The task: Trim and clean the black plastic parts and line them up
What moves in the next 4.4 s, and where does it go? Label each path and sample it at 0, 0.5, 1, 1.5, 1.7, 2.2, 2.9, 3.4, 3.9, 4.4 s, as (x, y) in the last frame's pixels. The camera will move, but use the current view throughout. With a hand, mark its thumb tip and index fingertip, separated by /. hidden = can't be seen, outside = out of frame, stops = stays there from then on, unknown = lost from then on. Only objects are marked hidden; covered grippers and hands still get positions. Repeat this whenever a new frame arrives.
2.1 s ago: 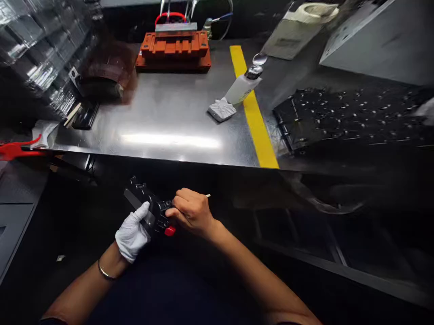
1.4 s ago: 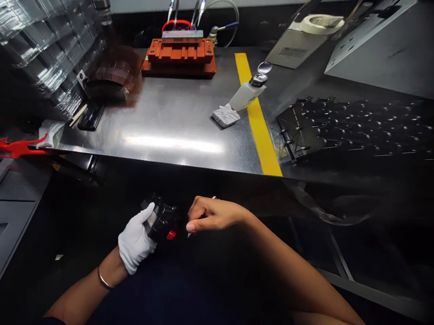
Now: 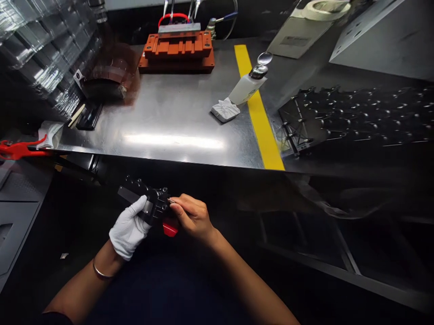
black plastic part: (146, 200) (145, 201) (141, 200) (126, 198) (125, 199) (128, 197) (142, 202) (141, 199) (157, 203) (150, 230)
slim metal trimming knife: (178, 203) (178, 201) (179, 197) (173, 209) (174, 207) (188, 210) (194, 208) (199, 217) (185, 210) (170, 210)
left hand: (143, 201)/(152, 189) (147, 202)/(152, 195) (146, 209)/(145, 201) (146, 206)/(141, 203) (148, 209)/(141, 202) (148, 203)/(147, 204) (151, 206)/(156, 205) (142, 200)/(147, 199) (152, 209)/(154, 206) (154, 210)/(150, 218)
right hand: (173, 205)/(164, 203) (173, 202)/(165, 200) (176, 193)/(168, 196) (166, 210)/(163, 222) (166, 206)/(164, 219) (170, 206)/(169, 213) (171, 219)/(179, 224) (172, 234)/(182, 238) (160, 221)/(159, 195) (171, 213)/(161, 211)

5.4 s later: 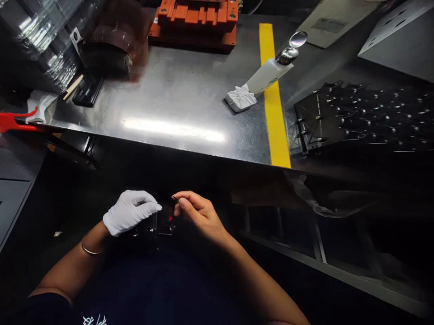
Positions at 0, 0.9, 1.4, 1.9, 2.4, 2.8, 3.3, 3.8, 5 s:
black plastic part: (155, 222) (158, 221) (157, 220) (159, 225) (160, 218) (161, 225) (162, 215) (157, 209) (163, 212)
slim metal trimming knife: (178, 200) (184, 212) (181, 211) (184, 219) (186, 212) (191, 216) (188, 211) (191, 201) (188, 211)
left hand: (161, 205)/(156, 212) (162, 202)/(155, 209) (161, 199)/(155, 205) (165, 206)/(158, 212) (164, 196)/(159, 203) (167, 206)/(160, 214) (165, 190)/(158, 200) (162, 177)/(157, 195) (164, 184)/(158, 196)
right hand: (178, 201)/(169, 204) (179, 211)/(184, 229) (177, 211)/(177, 224) (175, 245)/(183, 232) (171, 229)/(183, 220) (170, 245)/(188, 232) (173, 223)/(185, 218) (189, 201)/(184, 210) (181, 217)/(185, 234)

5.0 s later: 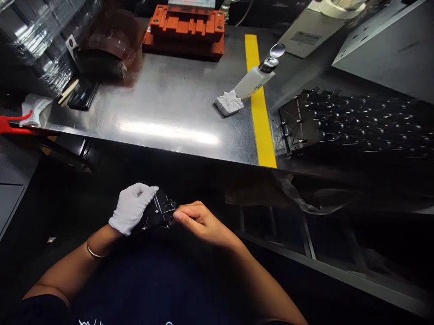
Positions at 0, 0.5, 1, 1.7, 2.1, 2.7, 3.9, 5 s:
black plastic part: (157, 211) (157, 207) (152, 98) (138, 99) (120, 96) (118, 100) stops
black plastic part: (296, 125) (296, 125) (296, 125) (296, 125) (296, 125) (281, 127) (171, 166) (160, 162)
slim metal trimming knife: (180, 210) (187, 203) (163, 164) (204, 104) (205, 109) (359, 139) (300, 38) (211, 118)
folded white cloth pad: (229, 103) (229, 103) (229, 103) (229, 103) (229, 103) (229, 103) (285, 45) (207, 119)
left hand: (157, 184)/(152, 197) (159, 180)/(152, 196) (161, 102)/(155, 96) (137, 116)/(129, 108) (117, 98)/(109, 105) (177, 165)/(173, 157) (154, 148)/(178, 162) (144, 144)/(173, 157)
right hand: (173, 216)/(178, 233) (168, 227)/(171, 214) (166, 131)/(163, 133) (204, 102)/(192, 112) (206, 102)/(194, 111) (310, 130)/(318, 132) (262, 59)/(269, 52) (202, 123)/(208, 111)

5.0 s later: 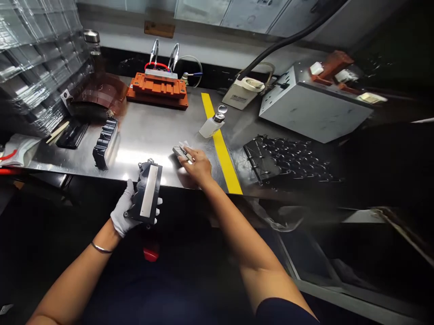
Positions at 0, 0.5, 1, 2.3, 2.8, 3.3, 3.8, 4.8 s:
black plastic part: (146, 192) (151, 193) (152, 196) (151, 196) (150, 196) (150, 195) (150, 197) (121, 219)
slim metal trimming knife: (186, 154) (186, 171) (187, 176) (190, 186) (190, 185) (189, 190) (187, 199) (159, 225)
left hand: (130, 179)/(157, 191) (152, 194)/(148, 183) (152, 195)/(148, 184) (149, 196)/(146, 184) (150, 195)/(147, 184) (149, 195)/(145, 184) (149, 198)/(147, 185) (121, 213)/(122, 206)
right hand: (179, 159)/(182, 149) (181, 170)/(177, 170) (166, 169)/(171, 176) (166, 183)/(173, 188) (167, 184)/(173, 189) (168, 186)/(171, 192) (171, 187)/(170, 192) (154, 227)/(149, 225)

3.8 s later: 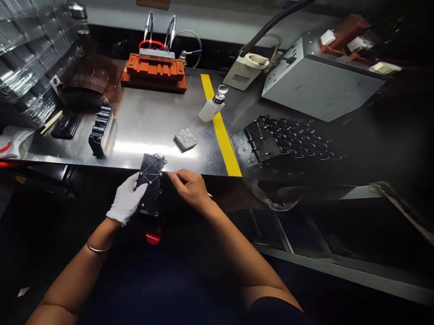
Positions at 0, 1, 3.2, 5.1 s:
black plastic part: (150, 184) (123, 207) hidden (133, 202)
slim metal trimming knife: (186, 183) (159, 210) (150, 209) (167, 222)
left hand: (149, 184)/(147, 173) (122, 200)/(123, 193) unknown
right hand: (170, 172)/(170, 178) (155, 211)/(149, 210) (148, 207)/(145, 207) (153, 225)/(149, 223)

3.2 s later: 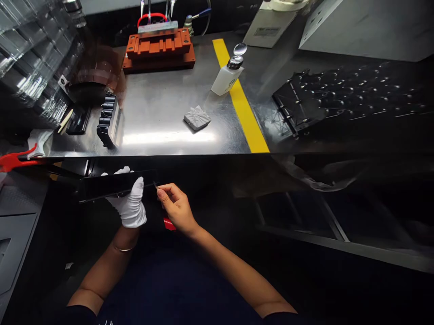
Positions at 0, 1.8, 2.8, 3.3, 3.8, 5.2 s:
black plastic part: hidden (144, 188) (148, 234) (153, 220) (156, 216) (155, 202)
slim metal trimming knife: (161, 193) (179, 205) (198, 177) (193, 188) (190, 186) (197, 198)
right hand: (159, 191)/(157, 192) (165, 209)/(161, 207) (182, 198)/(179, 196) (173, 180)/(168, 185) (181, 185)/(178, 192) (185, 201)/(190, 207)

